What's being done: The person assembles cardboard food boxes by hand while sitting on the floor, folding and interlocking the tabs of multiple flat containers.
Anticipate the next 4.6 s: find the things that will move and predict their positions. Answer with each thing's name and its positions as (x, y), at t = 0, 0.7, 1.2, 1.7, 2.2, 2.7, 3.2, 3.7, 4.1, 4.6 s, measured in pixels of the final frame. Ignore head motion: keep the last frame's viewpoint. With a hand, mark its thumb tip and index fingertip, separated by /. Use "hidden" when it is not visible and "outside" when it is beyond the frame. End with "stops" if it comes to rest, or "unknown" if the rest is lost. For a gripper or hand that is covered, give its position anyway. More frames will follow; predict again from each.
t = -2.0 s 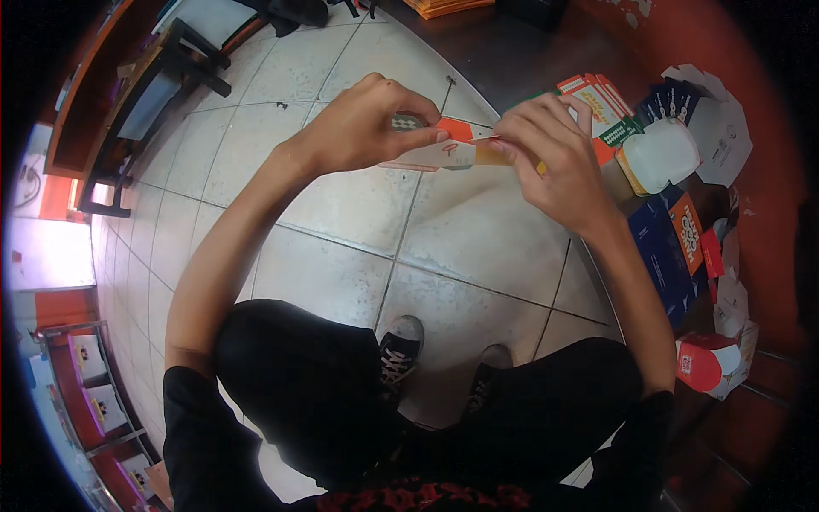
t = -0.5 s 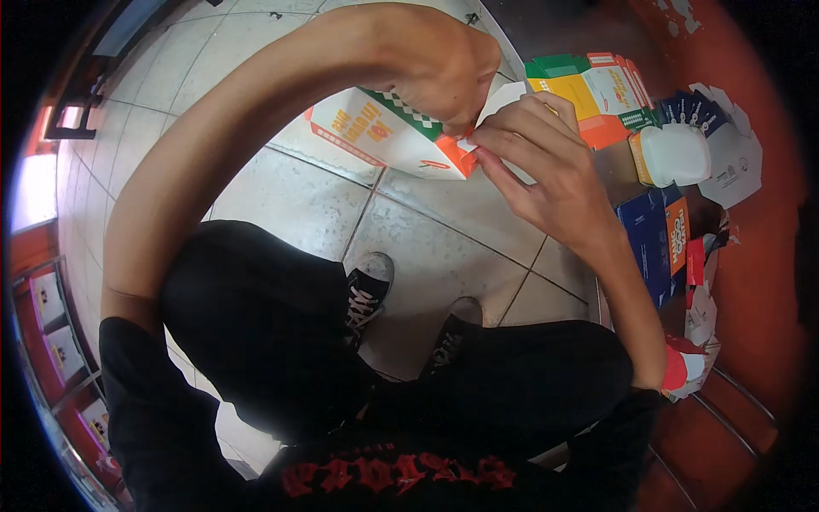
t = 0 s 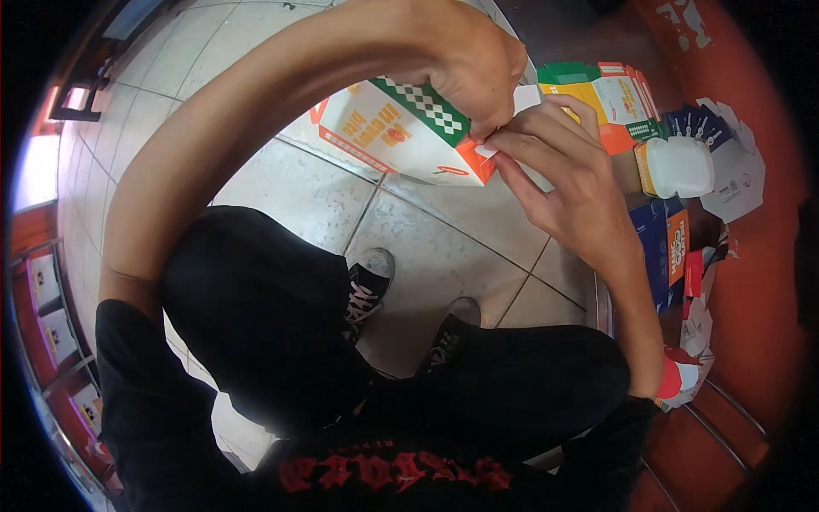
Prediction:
printed cardboard clamshell food box: (416, 132) (433, 132) (498, 153) (544, 88) (541, 58) (483, 102) (496, 97) (503, 112) (519, 98) (505, 91)
left hand: (487, 143)/(469, 116) (499, 150)/(475, 134) (495, 173)/(502, 135) (520, 106)/(523, 100) (509, 45)/(495, 70) (578, 48)/(537, 58) (559, 38)/(551, 47) (586, 74)/(571, 55) (591, 58)/(584, 43) (586, 63)/(589, 51)
right hand: (511, 165)/(500, 145) (534, 165)/(515, 147) (509, 149)/(522, 112) (540, 112)/(559, 95) (578, 97)/(587, 57) (586, 118)/(573, 94) (545, 101)/(564, 73) (587, 91)/(602, 78) (601, 68)/(608, 65) (594, 70)/(602, 79)

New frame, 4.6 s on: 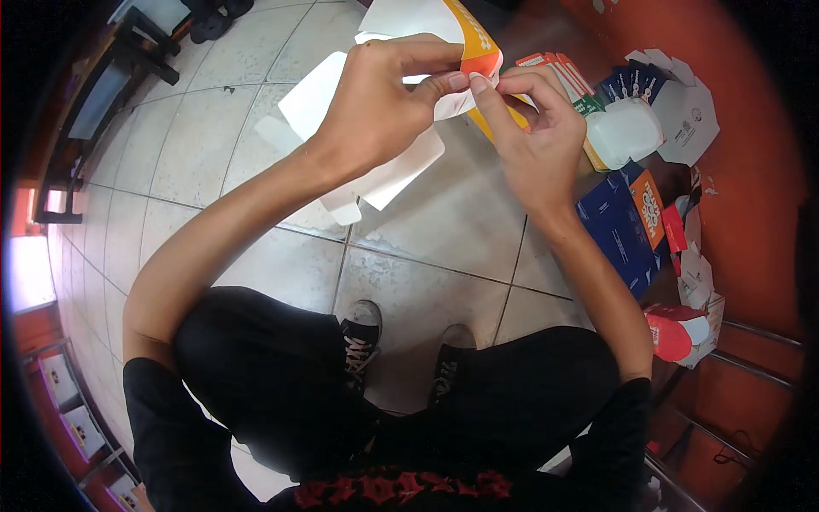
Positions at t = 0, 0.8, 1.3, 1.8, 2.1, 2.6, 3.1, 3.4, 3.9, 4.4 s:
printed cardboard clamshell food box: (407, 138) (394, 141) (405, 144) (383, 36) (389, 55) (492, 83) (483, 78) (484, 71) (450, 85) (427, 118)
left hand: (471, 82)/(474, 67) (476, 84)/(474, 61) (483, 87)/(491, 62) (475, 86)/(500, 70) (475, 102)/(494, 98) (402, 112)/(424, 121) (378, 93)/(390, 93) (382, 96)/(409, 99) (468, 104)/(487, 74) (454, 78)/(451, 79)
right hand: (481, 85)/(493, 89) (486, 85)/(488, 74) (502, 84)/(499, 66) (518, 98)/(501, 68) (545, 83)/(548, 58) (510, 159)/(501, 141) (541, 103)/(546, 92) (525, 98)/(529, 88) (508, 106)/(517, 83) (473, 116)/(481, 99)

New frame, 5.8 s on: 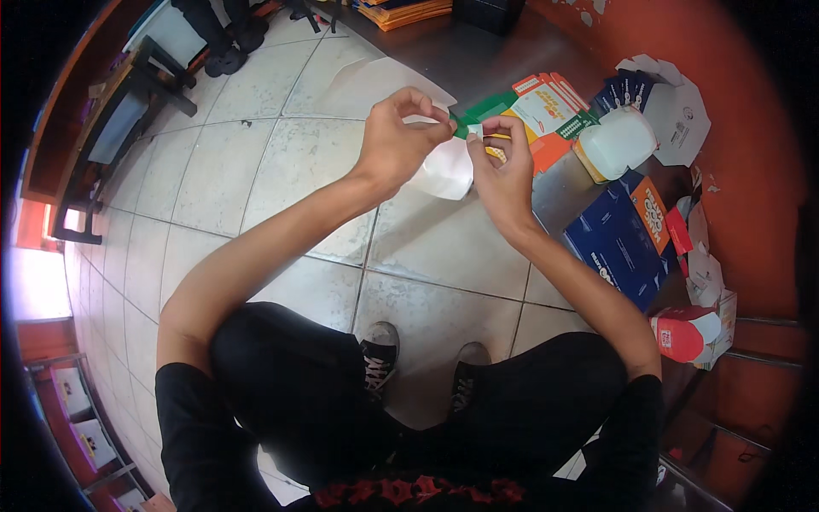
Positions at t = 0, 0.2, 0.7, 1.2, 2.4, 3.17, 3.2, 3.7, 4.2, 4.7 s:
printed cardboard clamshell food box: (433, 143) (430, 126) (420, 93) (425, 86) (435, 83) (429, 72) (428, 72) (435, 67) (428, 68) (417, 76)
left hand: (450, 124)/(435, 119) (458, 138)/(451, 132) (454, 126)/(451, 112) (450, 124)/(454, 106) (458, 132)/(465, 117) (459, 124)/(462, 111) (459, 123)/(462, 112) (467, 120)/(470, 109) (466, 117)/(462, 109) (466, 118)/(465, 103)
right hand: (470, 138)/(485, 127) (477, 127)/(488, 128) (471, 128)/(469, 129) (469, 120)/(462, 123) (477, 124)/(468, 122) (482, 122)/(470, 117) (482, 122)/(470, 116) (487, 117)/(478, 114) (488, 112)/(474, 106) (481, 113)/(464, 102)

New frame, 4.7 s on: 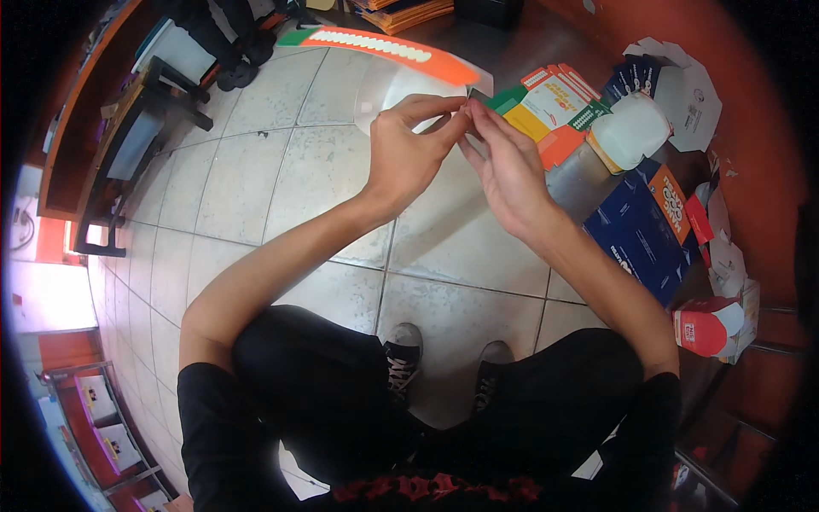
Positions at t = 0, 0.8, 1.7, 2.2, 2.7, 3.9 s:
printed cardboard clamshell food box: (416, 79) (432, 117) (487, 108) (444, 146) (453, 116) (455, 108)
left hand: (468, 117)/(467, 102) (446, 106)/(439, 102) (402, 59)/(433, 67) (429, 53)/(425, 62) (474, 91)/(458, 62) (465, 88)/(444, 66)
right hand: (483, 111)/(466, 101) (467, 153)/(449, 135) (512, 104)/(511, 103) (468, 139)/(470, 129) (497, 110)/(509, 100) (499, 88)/(495, 81)

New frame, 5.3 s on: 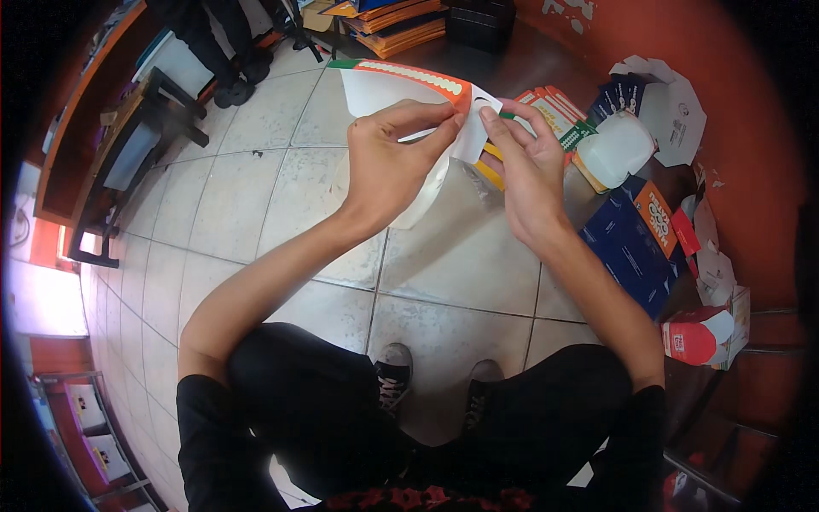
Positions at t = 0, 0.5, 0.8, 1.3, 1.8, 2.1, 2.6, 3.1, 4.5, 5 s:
printed cardboard clamshell food box: (429, 134) (429, 133) (424, 131) (383, 109) (362, 92) (356, 82) (446, 91) (441, 103) (399, 209) (416, 345)
left hand: (458, 123)/(457, 111) (458, 121)/(459, 102) (462, 125)/(462, 104) (447, 128)/(469, 95) (461, 130)/(476, 88) (439, 120)/(458, 84) (462, 124)/(467, 109) (447, 191)/(460, 182) (439, 137)/(445, 148) (488, 317)/(480, 314)
right hand: (490, 111)/(491, 110) (481, 111)/(480, 106) (477, 111)/(478, 108) (479, 110)/(479, 116) (496, 102)/(467, 101) (493, 105)/(459, 101) (500, 105)/(510, 84) (503, 111)/(518, 92) (449, 179)/(449, 152) (479, 351)/(492, 350)

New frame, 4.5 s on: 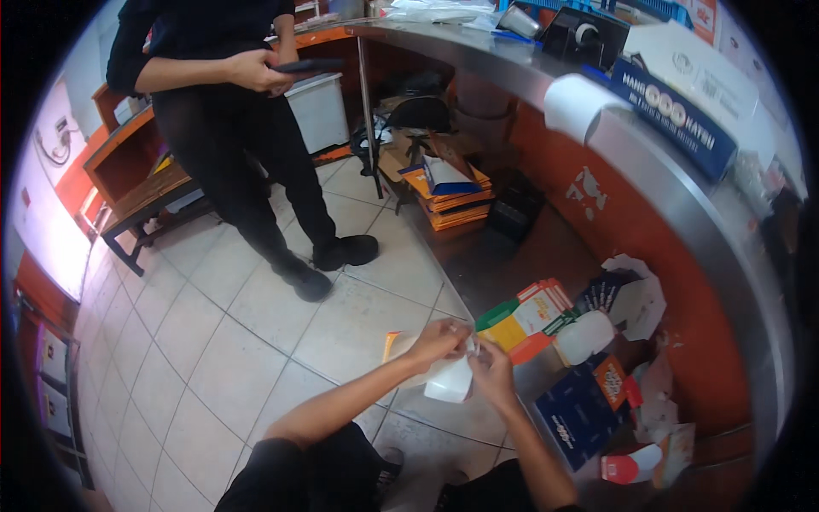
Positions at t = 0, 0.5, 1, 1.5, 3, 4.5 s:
printed cardboard clamshell food box: (435, 367) (420, 450) (440, 440) outside (430, 479) (523, 376)
left hand: (471, 331)/(472, 336) (472, 441)/(466, 438) (480, 438)/(473, 425) outside (510, 472)/(487, 464) (536, 406)/(541, 398)
right hand: (470, 356)/(474, 339) (461, 460)/(471, 461) (478, 451)/(489, 452) outside (541, 504)/(554, 495) (560, 393)/(560, 383)

